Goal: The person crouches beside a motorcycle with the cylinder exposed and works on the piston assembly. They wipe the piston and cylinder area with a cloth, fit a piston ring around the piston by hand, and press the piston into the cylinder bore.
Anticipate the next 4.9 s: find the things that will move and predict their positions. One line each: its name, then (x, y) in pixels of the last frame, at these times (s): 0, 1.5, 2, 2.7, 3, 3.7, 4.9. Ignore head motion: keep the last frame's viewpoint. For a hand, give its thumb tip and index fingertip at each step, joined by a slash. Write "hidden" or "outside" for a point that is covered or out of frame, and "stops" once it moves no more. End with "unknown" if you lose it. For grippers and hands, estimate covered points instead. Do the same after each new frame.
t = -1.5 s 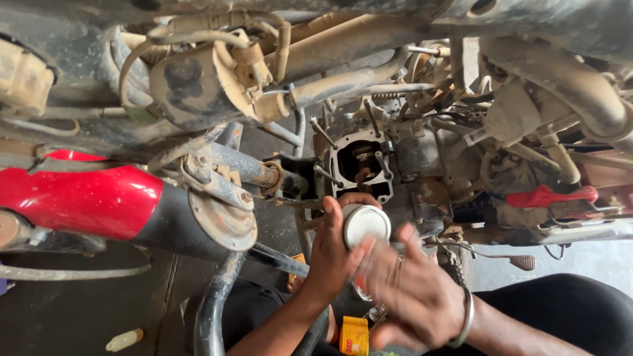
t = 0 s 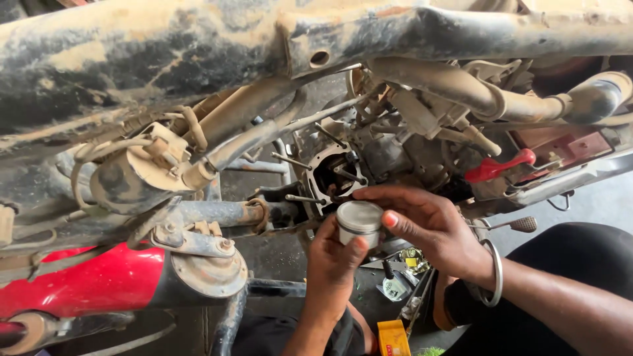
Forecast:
silver piston: (359, 223) (353, 222) (333, 217) (338, 211) (344, 211) (351, 223) (364, 225)
left hand: (363, 240)/(362, 213) (323, 224)/(371, 218) (311, 229)/(351, 207) (303, 221)/(358, 205) (349, 248)/(357, 195) (378, 244)/(334, 198) (323, 234)/(361, 197)
right hand: (386, 220)/(363, 195) (379, 220)/(363, 192) (403, 310)/(404, 307) (377, 309)/(371, 303) (378, 311)/(372, 304) (401, 290)/(373, 279) (407, 248)/(412, 222)

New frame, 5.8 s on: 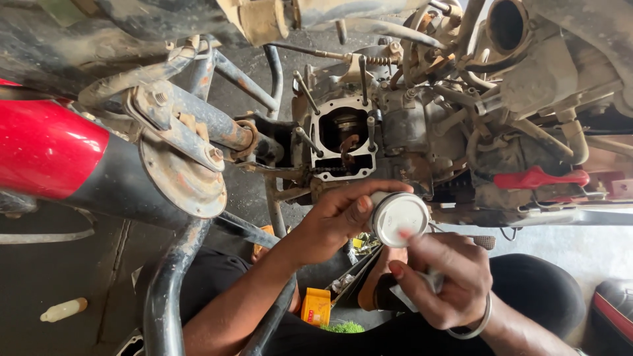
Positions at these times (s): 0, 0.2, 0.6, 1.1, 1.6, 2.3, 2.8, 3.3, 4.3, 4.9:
silver piston: (399, 219) (396, 217) (389, 205) (362, 180) (371, 190) (359, 176) (332, 204) (334, 202) (352, 229) (371, 236)
small clear plastic bag with green label: (420, 287) (414, 294) (419, 296) (414, 264) (414, 243) (416, 198) (406, 204) (395, 206) (391, 214) (396, 247)
left hand: (364, 200)/(406, 190) (361, 196)/(402, 189) (346, 186)/(391, 175) (318, 162)/(371, 144) (326, 168)/(374, 150) (307, 170)/(371, 144) (323, 175)/(349, 181) (372, 205)/(373, 200) (395, 243)/(383, 229) (414, 263)/(394, 206)
right hand: (394, 266)/(397, 225) (394, 281)/(376, 267) (399, 287)/(398, 260) (423, 226)/(411, 193) (429, 200)/(406, 183) (434, 193)/(446, 169) (425, 203)/(453, 173) (405, 218)/(423, 175) (406, 233)/(427, 203) (402, 242)/(424, 228)

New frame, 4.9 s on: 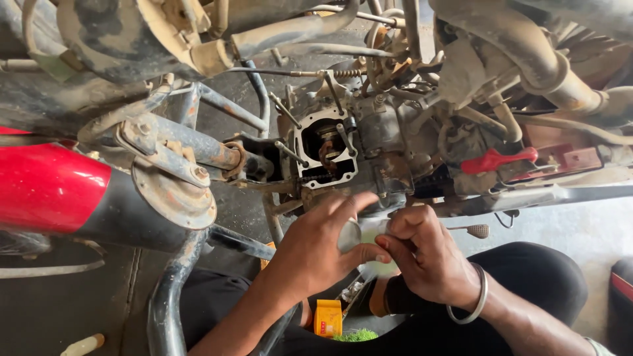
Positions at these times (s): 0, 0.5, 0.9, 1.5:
silver piston: (349, 235) (346, 238) (332, 217) (320, 232)
small clear plastic bag with green label: (377, 244) (377, 243) (370, 230) (369, 226)
left hand: (389, 255)/(369, 206) (372, 246)/(372, 220) (368, 230)/(363, 216) (357, 248)/(343, 201)
right hand: (386, 240)/(402, 224) (376, 244)/(395, 229) (380, 236)/(386, 220) (402, 232)/(393, 226)

